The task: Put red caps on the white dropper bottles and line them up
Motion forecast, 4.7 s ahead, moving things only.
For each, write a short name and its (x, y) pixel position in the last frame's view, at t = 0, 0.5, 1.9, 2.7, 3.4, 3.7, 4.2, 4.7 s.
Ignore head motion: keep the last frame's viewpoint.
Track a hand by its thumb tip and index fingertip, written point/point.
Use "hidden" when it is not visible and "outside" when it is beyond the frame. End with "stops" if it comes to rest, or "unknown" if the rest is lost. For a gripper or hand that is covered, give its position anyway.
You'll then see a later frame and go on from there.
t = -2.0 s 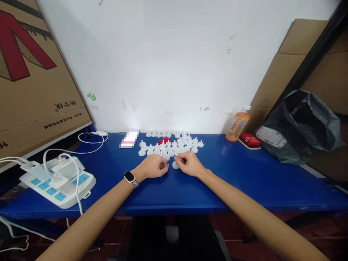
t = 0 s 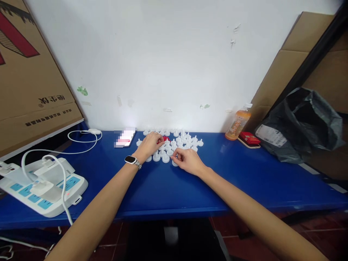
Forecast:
white dropper top: (175, 162) (177, 151) hidden hidden hidden hidden hidden hidden
white dropper top: hidden hidden (148, 142) (150, 140) (152, 141) (157, 144) (160, 143) (154, 140)
left hand: (165, 142)/(163, 143) (166, 141)/(164, 142) (153, 141)/(153, 144) (154, 140)/(154, 136) (156, 143)/(156, 137) (161, 145)/(162, 139) (163, 146)/(165, 139) (157, 142)/(157, 132)
right hand: (173, 157)/(175, 159) (175, 153)/(176, 150) (159, 139)/(161, 138) (161, 138)/(161, 139) (160, 132)/(161, 135) (160, 135)/(161, 138) (162, 137)/(163, 139) (155, 133)/(159, 138)

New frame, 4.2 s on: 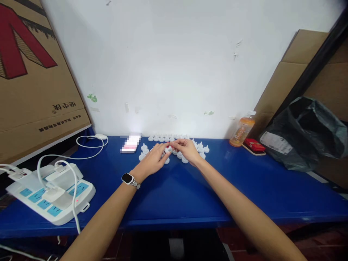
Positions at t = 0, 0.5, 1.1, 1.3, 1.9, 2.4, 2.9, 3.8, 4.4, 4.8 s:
white dropper top: (167, 149) (162, 146) (145, 132) (144, 135) stops
small red cap: (169, 145) (164, 143) (147, 127) (145, 131) stops
white dropper top: hidden hidden hidden hidden (142, 143) (154, 145) (155, 146) (160, 149) (165, 151) (167, 151)
left hand: (171, 153)/(172, 145) (165, 148)/(164, 138) (142, 146)/(143, 146) (140, 146)/(141, 144) (147, 142)/(147, 138) (159, 146)/(158, 142) (159, 148)/(160, 143) (165, 150)/(165, 145) (170, 153)/(169, 148) (171, 153)/(172, 146)
right hand: (170, 143)/(170, 145) (163, 139)/(166, 144) (147, 130)/(146, 130) (146, 133)/(145, 133) (151, 132)/(152, 134) (165, 144)/(165, 146) (163, 143)/(164, 145) (174, 148)/(175, 150) (171, 144)/(171, 145) (171, 144)/(172, 148)

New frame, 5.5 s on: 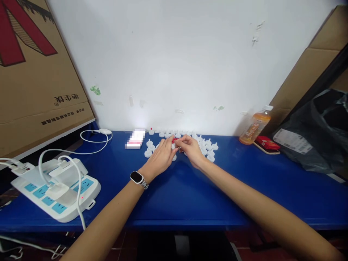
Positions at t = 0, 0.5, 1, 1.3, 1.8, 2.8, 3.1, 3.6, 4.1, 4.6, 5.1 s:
white dropper top: (173, 146) (158, 133) (152, 134) stops
small red cap: (174, 141) (158, 129) (155, 129) stops
white dropper top: hidden hidden hidden hidden hidden (167, 144) (169, 145) (170, 146) (175, 148) (179, 147) (177, 144)
left hand: (178, 149)/(177, 136) (151, 141)/(151, 141) (154, 142)/(156, 145) (155, 142)/(156, 144) (162, 140)/(160, 134) (171, 146)/(171, 142) (172, 147)/(172, 144) (174, 148)/(173, 145) (178, 151)/(177, 149) (179, 150)/(178, 148) (178, 150)/(177, 140)
right hand: (174, 141)/(178, 143) (160, 130)/(159, 130) (157, 126)/(159, 126) (158, 128)/(159, 124) (162, 131)/(164, 134) (175, 139)/(175, 142) (174, 141)/(176, 142) (175, 136)/(175, 139) (178, 139)/(178, 141) (179, 139)/(178, 144) (178, 138)/(181, 139)

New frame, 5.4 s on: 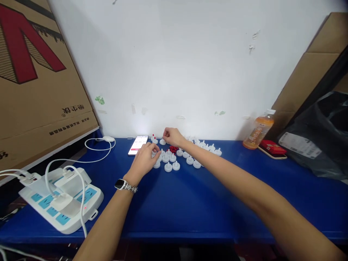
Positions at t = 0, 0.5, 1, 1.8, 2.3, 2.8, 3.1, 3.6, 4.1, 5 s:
white dropper top: hidden (157, 155) (168, 155) (168, 154) (174, 156) (176, 155) (178, 154) (176, 153) (174, 150) (156, 137)
small red cap: hidden hidden hidden hidden (180, 148) (182, 150) (179, 149) (176, 149) (174, 147) (157, 133)
left hand: (160, 151)/(159, 152) (162, 155)/(160, 155) (174, 156)/(172, 152) (173, 156)/(171, 153) (179, 159)/(176, 155) (180, 158)/(179, 154) (180, 156)/(180, 148) (179, 156)/(177, 140) (178, 154)/(172, 135) (161, 151)/(160, 154)
right hand: (165, 138)/(163, 138) (159, 137)/(160, 136) (174, 150)/(174, 153) (174, 153)/(176, 155) (178, 147)/(179, 149) (178, 150)/(182, 152) (178, 144)/(179, 148) (179, 145)/(178, 152) (175, 145)/(177, 149) (159, 137)/(157, 135)

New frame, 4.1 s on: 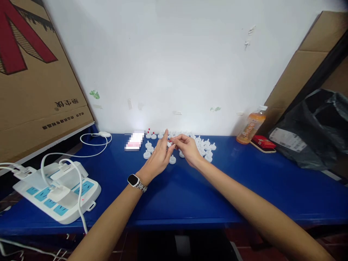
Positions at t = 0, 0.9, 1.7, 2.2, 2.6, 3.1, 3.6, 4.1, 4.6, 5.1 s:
white dropper top: (170, 144) (153, 132) stops
small red cap: (170, 140) (154, 129) stops
white dropper top: hidden hidden (164, 145) (160, 143) (161, 144) (160, 144) (164, 145) (166, 146) (175, 148) (176, 148)
small red cap: hidden hidden hidden hidden hidden (167, 144) (178, 157) (177, 156) (179, 144) (176, 143)
left hand: (174, 147)/(169, 130) (158, 145)/(157, 148) (165, 147)/(164, 145) (163, 145)/(162, 141) (164, 146)/(162, 143) (163, 146)/(162, 143) (167, 148)/(165, 145) (168, 149)/(167, 145) (177, 153)/(176, 150) (177, 151)/(176, 148)
right hand: (171, 139)/(174, 143) (156, 133)/(154, 130) (164, 141)/(166, 143) (170, 146)/(170, 146) (166, 146)/(169, 146) (168, 143)/(169, 146) (176, 152)/(177, 153) (177, 156)/(178, 157) (179, 144)/(179, 146) (178, 140)/(179, 146)

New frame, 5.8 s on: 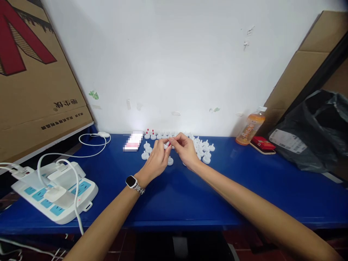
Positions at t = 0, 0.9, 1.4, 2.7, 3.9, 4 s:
white dropper top: (166, 145) (156, 140) (156, 140) (156, 140) hidden hidden
small red cap: (169, 141) (157, 136) hidden hidden hidden hidden
white dropper top: hidden hidden (157, 149) (160, 146) (164, 135) (160, 133)
small red cap: hidden hidden hidden (167, 137) (164, 130) (161, 128)
left hand: (170, 148)/(171, 142) (160, 150)/(158, 152) (160, 148)/(159, 150) (165, 148)/(163, 144) (158, 145)/(157, 140) (159, 145)/(159, 142)
right hand: (170, 139)/(174, 144) (159, 133)/(159, 134) (162, 129)/(161, 131) (166, 137)/(168, 137) (164, 130)/(163, 129) (162, 130)/(160, 130)

